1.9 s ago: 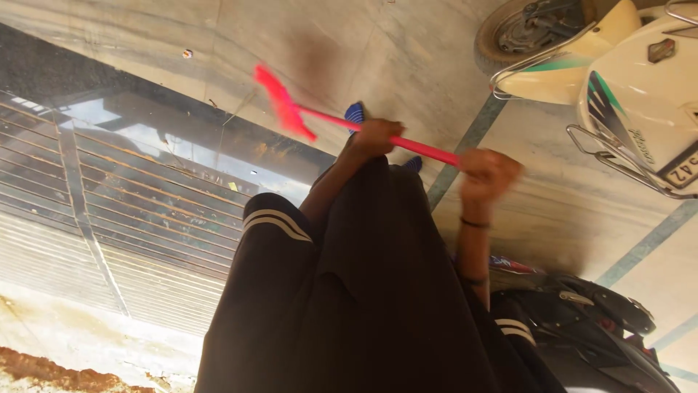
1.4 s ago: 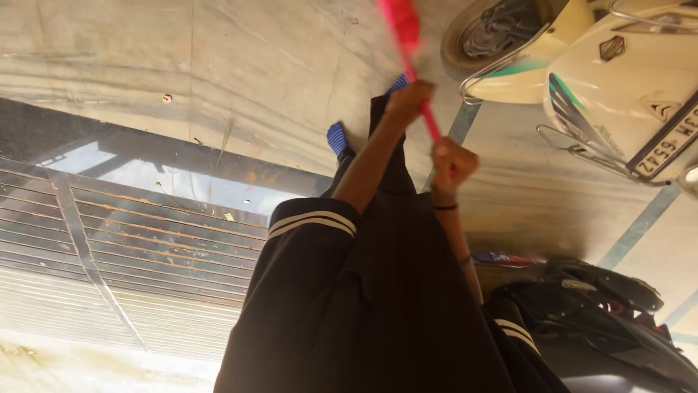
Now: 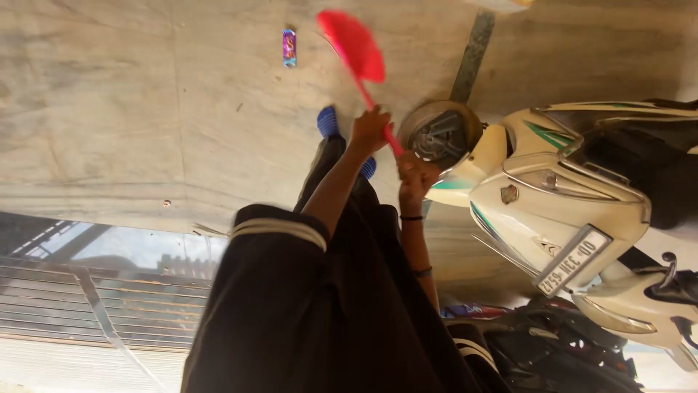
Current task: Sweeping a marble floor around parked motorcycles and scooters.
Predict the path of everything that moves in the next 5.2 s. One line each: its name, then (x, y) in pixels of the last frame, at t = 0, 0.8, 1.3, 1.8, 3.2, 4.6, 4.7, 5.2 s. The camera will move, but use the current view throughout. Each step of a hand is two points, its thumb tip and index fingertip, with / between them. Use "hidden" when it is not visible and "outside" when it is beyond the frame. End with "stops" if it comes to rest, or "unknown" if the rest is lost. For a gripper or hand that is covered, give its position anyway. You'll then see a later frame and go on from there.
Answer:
pink long-handled broom: (366, 96) (411, 121) (298, 150) (487, 109) (211, 4) outside outside outside
left hand: (393, 125)/(387, 118) (462, 176)/(453, 172) (334, 156)/(329, 154) (501, 160)/(495, 154) (276, 26)/(262, 17) outside outside outside
right hand: (408, 163)/(407, 176) (534, 259)/(515, 253) (390, 170)/(392, 186) (544, 236)/(532, 230) (272, 25)/(280, 35) outside outside outside

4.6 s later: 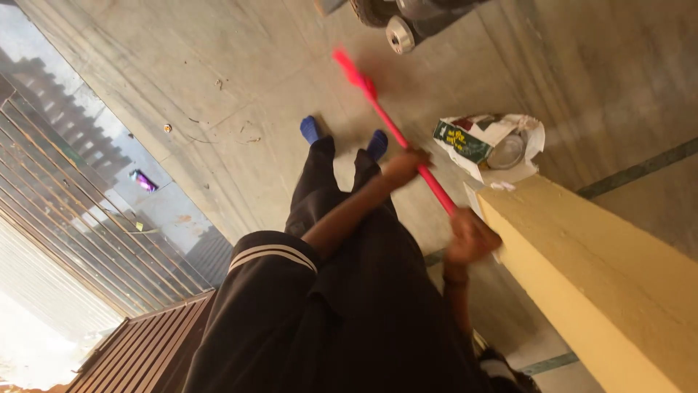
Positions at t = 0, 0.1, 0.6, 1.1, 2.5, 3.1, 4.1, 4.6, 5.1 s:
pink long-handled broom: (394, 129) (425, 123) (470, 57) (409, 124) outside outside (659, 33) (487, 88) (355, 136)
left hand: (427, 168)/(431, 163) (462, 173)/(463, 165) (458, 105)/(473, 90) (422, 153)/(415, 152) (695, 18)/outside outside (610, 71)/(609, 64) (475, 112)/(474, 108) (394, 154)/(388, 152)
right hand: (460, 215)/(458, 226) (488, 239)/(480, 244) (467, 120)/(462, 133) (518, 235)/(505, 249) outside outside outside (569, 126)/(558, 149) (476, 199)/(491, 195)

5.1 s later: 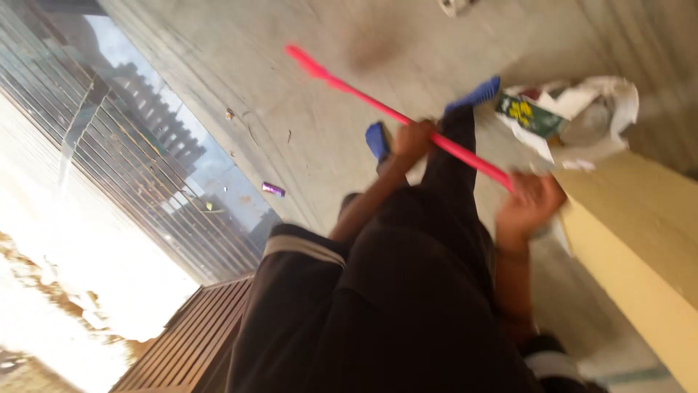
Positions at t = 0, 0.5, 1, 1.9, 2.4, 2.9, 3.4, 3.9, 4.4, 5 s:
pink long-handled broom: (390, 112) (362, 148) (321, 159) (173, 97) (184, 3) outside outside outside outside outside
left hand: (435, 133)/(428, 131) (394, 158)/(393, 152) (399, 164)/(390, 160) (236, 89)/(234, 84) (252, 34)/(246, 35) outside outside outside outside outside
right hand: (522, 177)/(542, 172) (405, 184)/(399, 194) (423, 225)/(441, 227) (230, 83)/(235, 98) (140, 62)/(151, 69) outside outside outside outside outside

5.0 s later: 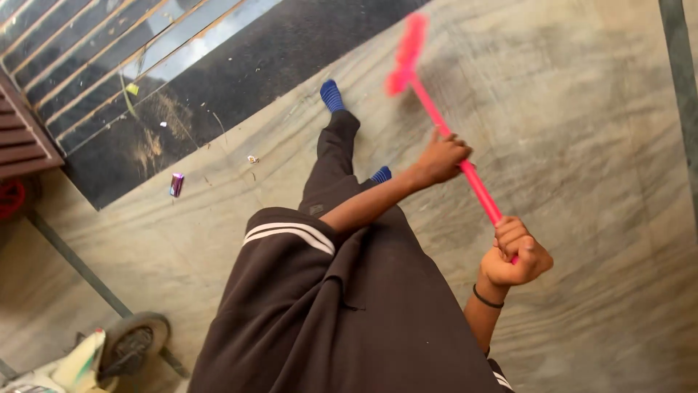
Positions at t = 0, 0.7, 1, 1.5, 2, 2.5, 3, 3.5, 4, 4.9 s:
pink long-handled broom: (436, 117) outside outside outside outside outside (335, 82) (131, 0) (182, 175) (98, 236)
left hand: (473, 168)/(466, 156) outside outside outside outside outside (326, 50)/(336, 57) outside (199, 127)/(204, 135) (126, 174)/(139, 179)
right hand: (515, 240)/(506, 253) outside outside outside outside outside (280, 4)/outside outside (74, 89)/(104, 64) (17, 269)/(55, 246)

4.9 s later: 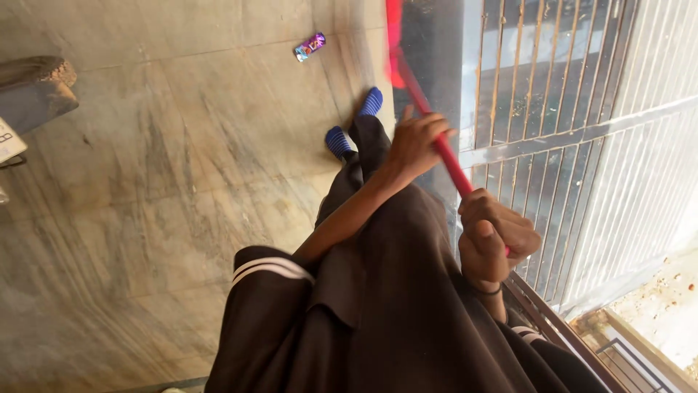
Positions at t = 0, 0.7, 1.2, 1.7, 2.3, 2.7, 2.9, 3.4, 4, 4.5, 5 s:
pink long-handled broom: (421, 104) (385, 35) outside (134, 48) outside outside outside outside outside outside outside
purple snack wrapper: (310, 46) outside hidden hidden outside stops
left hand: (453, 132)/(440, 138) (414, 77)/(409, 77) (448, 10)/(437, 18) (206, 70)/(189, 72) outside outside outside outside outside outside outside
right hand: (487, 217)/(474, 234) (433, 84)/(430, 93) (524, 24)/(515, 44) (173, 29)/(187, 47) outside outside outside outside outside outside outside

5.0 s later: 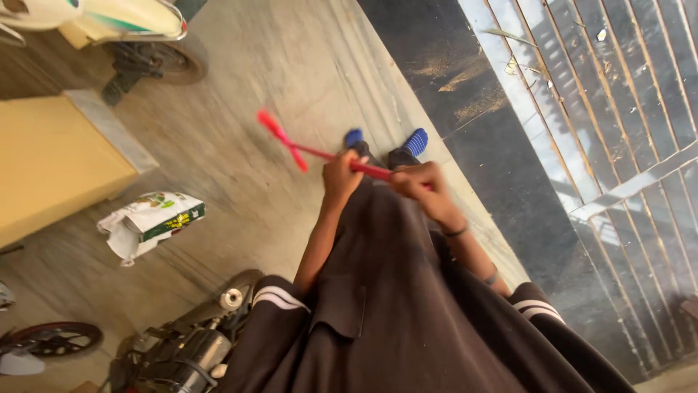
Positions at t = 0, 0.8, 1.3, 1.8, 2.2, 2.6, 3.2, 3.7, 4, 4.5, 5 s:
pink long-handled broom: (326, 156) (644, 57) (652, 143) outside outside outside outside outside outside outside outside
left hand: (366, 157)/(354, 163) (580, 129)/(571, 120) (550, 169)/(548, 156) outside (623, 49)/(622, 36) (599, 25)/(594, 17) outside outside outside (637, 48)/(634, 45) outside
right hand: (398, 176)/(412, 193) (622, 100)/(606, 129) outside/(681, 131) outside outside outside outside outside outside outside (680, 72)/(674, 50)

